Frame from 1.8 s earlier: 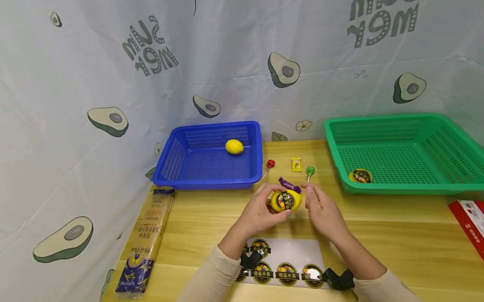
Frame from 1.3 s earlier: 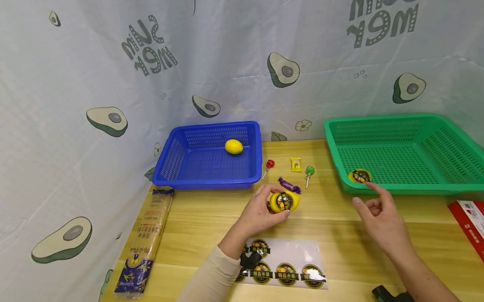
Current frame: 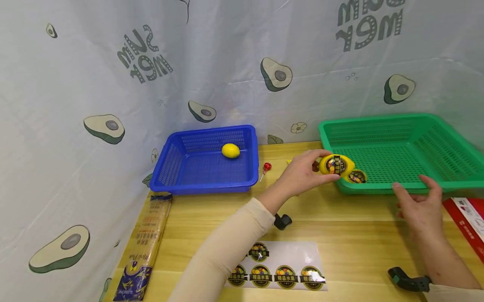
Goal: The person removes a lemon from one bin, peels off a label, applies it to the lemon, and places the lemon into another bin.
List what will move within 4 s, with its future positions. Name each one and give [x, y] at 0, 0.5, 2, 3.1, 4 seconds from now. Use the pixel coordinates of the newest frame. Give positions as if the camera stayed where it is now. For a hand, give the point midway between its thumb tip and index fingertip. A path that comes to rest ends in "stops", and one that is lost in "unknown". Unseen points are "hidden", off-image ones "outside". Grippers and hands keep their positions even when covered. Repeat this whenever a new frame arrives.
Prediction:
yellow lemon: [337, 165] [351, 154] [368, 144] stops
left hand: [346, 167] [362, 155] [292, 192] [246, 147] [245, 152]
right hand: [420, 181] [420, 182] [359, 184] [259, 170] [258, 171]

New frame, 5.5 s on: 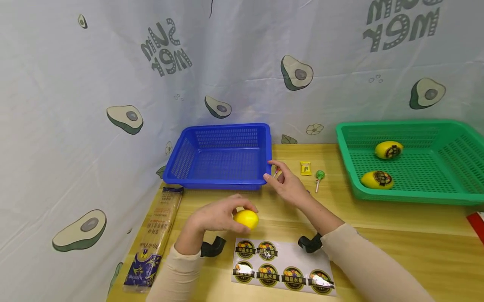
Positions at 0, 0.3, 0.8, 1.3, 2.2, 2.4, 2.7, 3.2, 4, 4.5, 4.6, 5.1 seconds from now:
yellow lemon: [246, 219] [273, 218] [293, 208] stops
white sheet of round labels: [283, 266] [283, 266] [283, 266] [290, 266] [302, 256] stops
round black and gold label: [266, 251] [266, 251] [266, 251] [266, 251] [287, 242] [287, 243] [287, 236] [287, 226] [284, 223] [288, 212] [292, 207] [291, 205]
left hand: [262, 223] [288, 222] [307, 210] [279, 253] [292, 251] [292, 251] [292, 250] [294, 227] [291, 217] [297, 207] [300, 202] [301, 199]
right hand: [276, 170] [307, 186] [315, 227] [302, 253] [297, 242] [299, 242] [302, 236] [302, 229] [300, 230] [302, 226] [304, 222] [303, 218]

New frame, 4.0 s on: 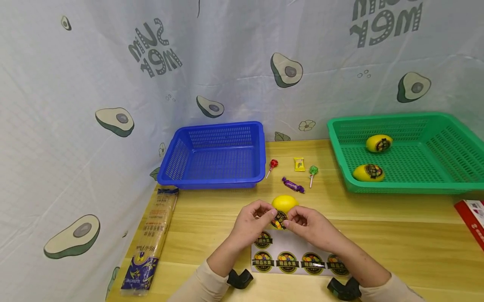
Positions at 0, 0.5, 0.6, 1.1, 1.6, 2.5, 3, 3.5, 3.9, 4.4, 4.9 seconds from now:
yellow lemon: [285, 204] [285, 204] [285, 204] [285, 204] [285, 204] [289, 201] [305, 202] [304, 202] [303, 204] [292, 211] [294, 212]
round black and gold label: [279, 220] [283, 209] [286, 204] [286, 202] [285, 202] [289, 201] [308, 204] [306, 206] [305, 207] [292, 217] [295, 219]
left hand: [286, 214] [291, 203] [294, 198] [296, 195] [294, 196] [295, 195] [307, 199] [307, 200] [306, 199] [314, 216] [299, 208]
right hand: [295, 226] [297, 222] [299, 218] [298, 214] [298, 214] [306, 198] [307, 197] [314, 193] [317, 192] [307, 205] [308, 203]

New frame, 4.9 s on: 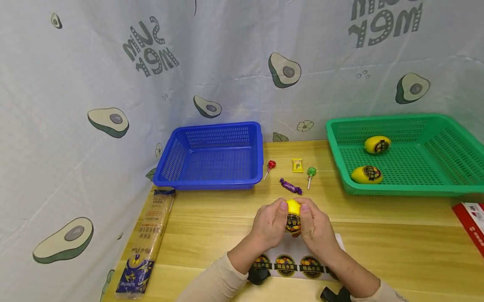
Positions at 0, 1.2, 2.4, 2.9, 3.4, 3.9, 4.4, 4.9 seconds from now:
yellow lemon: [292, 215] [304, 203] [297, 205] [294, 204] [297, 209] [295, 200] [342, 164] [358, 152]
round black and gold label: [293, 222] [305, 204] [299, 206] [296, 204] [299, 210] [297, 200] [347, 165] [363, 154]
left hand: [297, 211] [305, 205] [310, 210] [307, 208] [309, 211] [309, 200] [357, 162] [371, 151]
right hand: [306, 206] [312, 197] [322, 196] [372, 205] [425, 186] stops

